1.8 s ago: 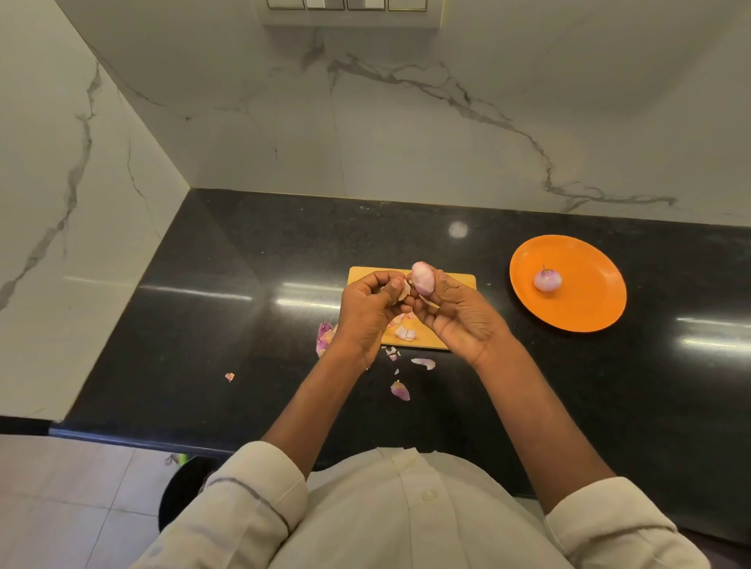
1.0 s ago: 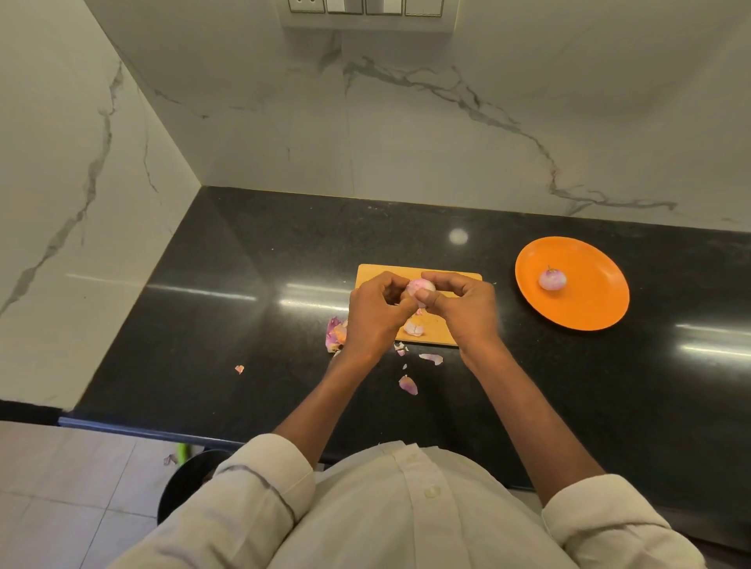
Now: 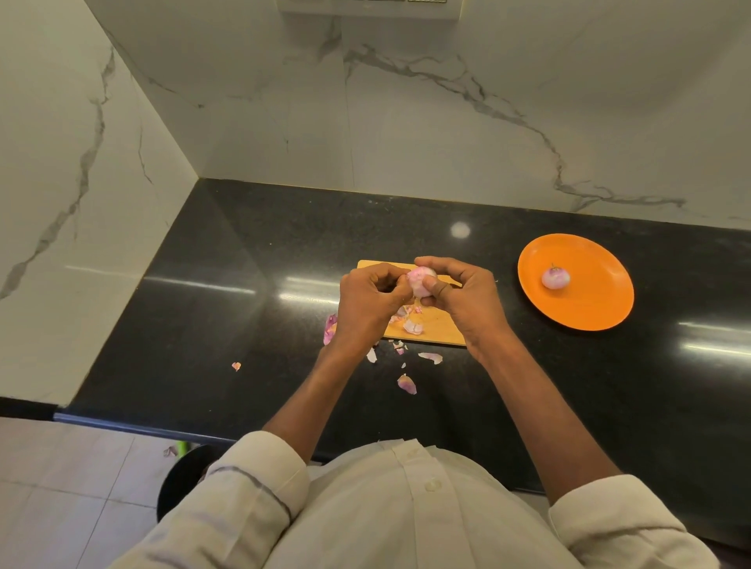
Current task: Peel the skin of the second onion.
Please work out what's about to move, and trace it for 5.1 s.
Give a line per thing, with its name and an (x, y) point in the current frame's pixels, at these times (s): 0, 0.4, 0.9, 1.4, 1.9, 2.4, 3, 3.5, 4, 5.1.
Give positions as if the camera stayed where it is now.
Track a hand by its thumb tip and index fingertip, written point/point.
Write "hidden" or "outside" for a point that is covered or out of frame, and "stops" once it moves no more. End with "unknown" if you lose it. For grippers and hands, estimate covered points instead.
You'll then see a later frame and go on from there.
small pale pink onion: (420, 280) (425, 271) (429, 284) (429, 276) (436, 280) (431, 272) (435, 264) (433, 268) (435, 265) (433, 272)
left hand: (409, 277)/(409, 278) (411, 269)/(414, 266) (408, 280)/(410, 282) (410, 274)/(413, 272) (410, 286)/(409, 280) (431, 274)/(425, 270) (422, 267)/(421, 261) (414, 266)/(411, 267) (404, 264)/(408, 272) (422, 265)/(425, 253)
right hand: (425, 279)/(421, 259) (431, 272)/(426, 251) (434, 287)/(419, 270) (437, 269)/(421, 262) (442, 271)/(431, 284) (438, 264)/(433, 269) (442, 254)/(436, 260) (441, 265)/(426, 258) (445, 255)/(434, 266) (436, 262)/(434, 266)

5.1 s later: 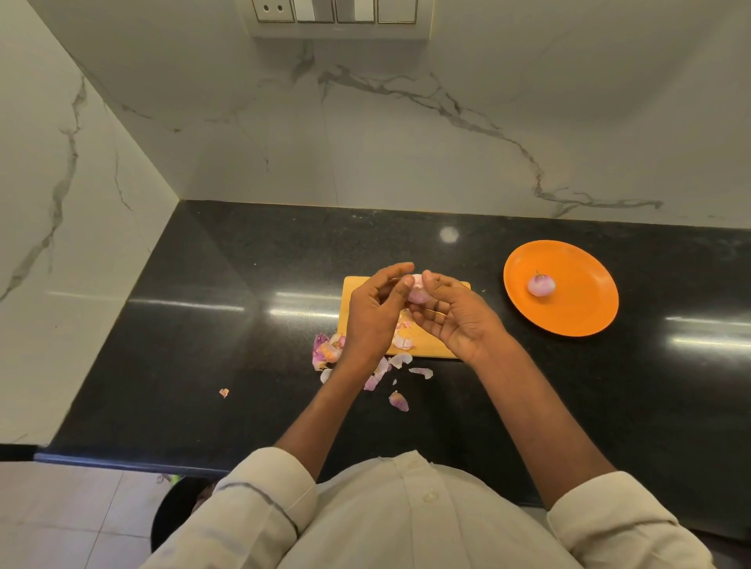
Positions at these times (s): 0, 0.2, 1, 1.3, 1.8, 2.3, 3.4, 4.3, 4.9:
small pale pink onion: (418, 289) (412, 294) (402, 315) (401, 318) (430, 294) (455, 280) (441, 279) (439, 279) (440, 272)
left hand: (406, 283)/(408, 270) (408, 292)/(406, 277) (395, 318)/(390, 302) (394, 324)/(391, 314) (421, 289)/(417, 287) (435, 275)/(446, 282) (424, 282)/(424, 277) (428, 282)/(424, 277) (421, 272)/(420, 275)
right hand: (420, 280)/(418, 282) (417, 291)/(415, 289) (414, 319)/(406, 300) (408, 323)/(405, 303) (439, 292)/(436, 275) (461, 278)/(459, 261) (444, 279)/(442, 263) (441, 280)/(439, 261) (445, 276)/(440, 254)

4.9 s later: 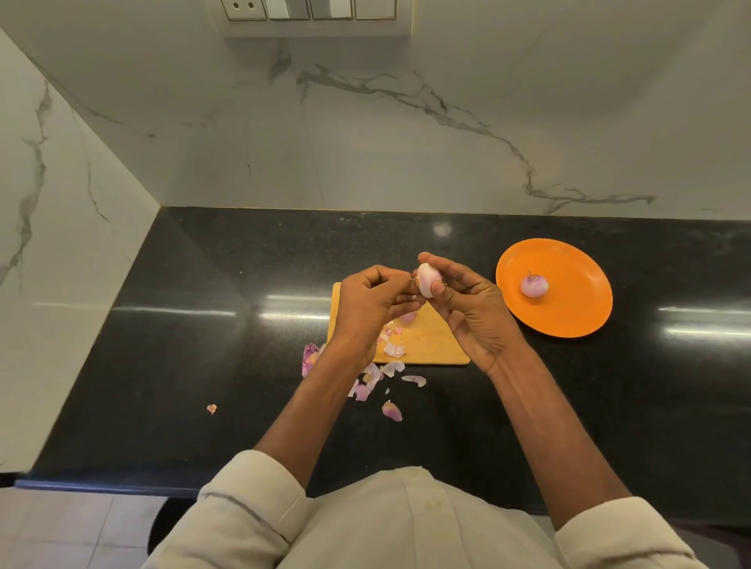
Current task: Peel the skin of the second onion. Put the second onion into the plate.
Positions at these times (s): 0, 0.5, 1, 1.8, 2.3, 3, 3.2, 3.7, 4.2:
small pale pink onion: (428, 280) (423, 286) (422, 311) (431, 291) (465, 288) (451, 291) (455, 291) (467, 313) (543, 310)
left hand: (409, 281)/(409, 283) (407, 295)/(410, 289) (377, 314)/(388, 308) (417, 290)/(418, 290) (451, 289)/(452, 292) (424, 286)/(426, 287) (410, 289)/(419, 291) (427, 314)/(429, 318) (487, 343)/(485, 312)
right hand: (434, 286)/(428, 261) (424, 290)/(423, 267) (418, 310)/(417, 289) (427, 295)/(428, 278) (463, 293)/(458, 274) (457, 290)/(449, 275) (460, 294)/(454, 284) (471, 304)/(467, 296) (545, 303)/(553, 304)

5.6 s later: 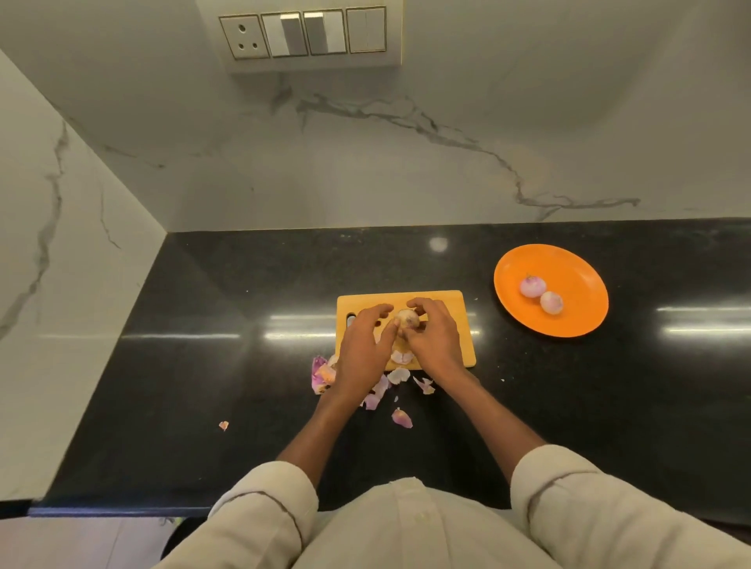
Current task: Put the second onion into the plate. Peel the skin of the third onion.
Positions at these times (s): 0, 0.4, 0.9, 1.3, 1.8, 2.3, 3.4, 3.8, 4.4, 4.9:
small purple onion: (407, 320) (415, 318) (414, 321) (409, 328) (412, 328) (427, 319) (418, 325) (409, 328) (409, 328) (421, 329)
left hand: (393, 322)/(391, 309) (406, 319)/(403, 317) (393, 329)/(401, 329) (387, 329)/(398, 334) (402, 327)/(394, 322) (378, 335)/(379, 335) (392, 329)/(402, 325) (404, 323)/(400, 316) (382, 330)/(385, 327) (408, 327)/(406, 315)
right hand: (403, 327)/(408, 304) (412, 329)/(417, 304) (410, 330)/(411, 306) (417, 320)/(399, 319) (422, 321)/(404, 312) (430, 318)/(411, 309) (423, 312)/(417, 314) (416, 322)/(409, 307) (415, 317)/(410, 306) (424, 304)/(412, 312)

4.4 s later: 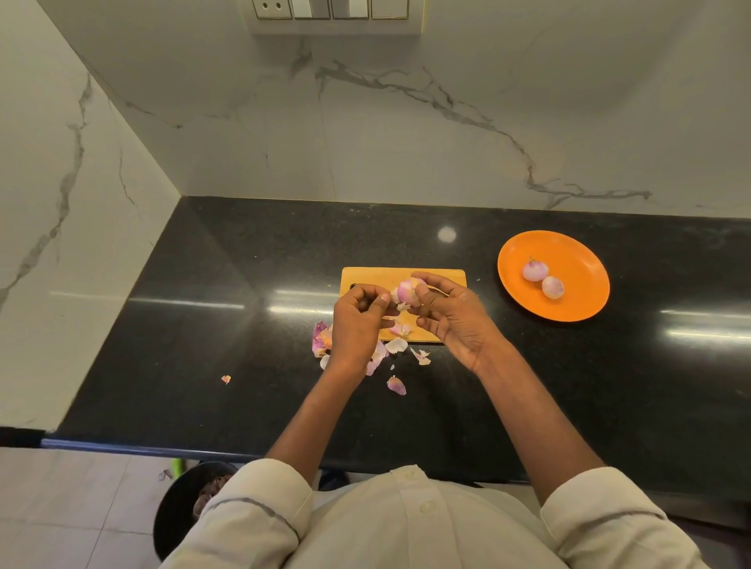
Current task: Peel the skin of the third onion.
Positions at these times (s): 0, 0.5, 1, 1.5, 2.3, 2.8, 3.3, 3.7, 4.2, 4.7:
small purple onion: (410, 293) (421, 295) (415, 294) (413, 289) (414, 293) (415, 305) (419, 311) (420, 303) (415, 302) (421, 299)
left hand: (384, 297)/(386, 295) (408, 294)/(408, 283) (413, 292)/(403, 296) (398, 287)/(398, 284) (391, 292)/(390, 296) (401, 300)/(398, 289) (405, 304)/(401, 310) (407, 304)/(404, 285) (419, 299)/(404, 294) (409, 295)/(407, 288)
right hand: (417, 285)/(413, 276) (426, 273)/(414, 281) (419, 275)/(409, 283) (422, 277)/(413, 277) (424, 282)/(412, 283) (419, 284)/(415, 279) (413, 283)/(410, 292) (426, 275)/(417, 283) (420, 274)/(410, 280) (430, 274)/(410, 277)

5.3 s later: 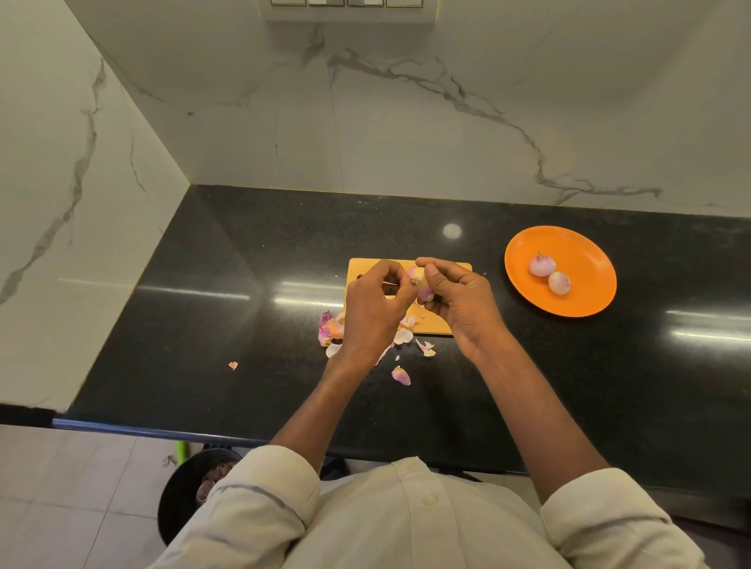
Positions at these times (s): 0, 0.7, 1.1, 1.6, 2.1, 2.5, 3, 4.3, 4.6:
left hand: (412, 277)/(407, 283) (404, 278)/(400, 280) (396, 276)/(392, 279) (399, 283)/(398, 278) (377, 292)/(385, 289) (407, 281)/(406, 273) (418, 275)/(414, 278) (393, 278)/(392, 280) (405, 281)/(401, 276)
right hand: (428, 269)/(418, 264) (436, 270)/(424, 261) (421, 274)/(419, 263) (424, 278)/(416, 269) (427, 286)/(419, 277) (425, 274)/(423, 269) (426, 271)/(427, 262) stops

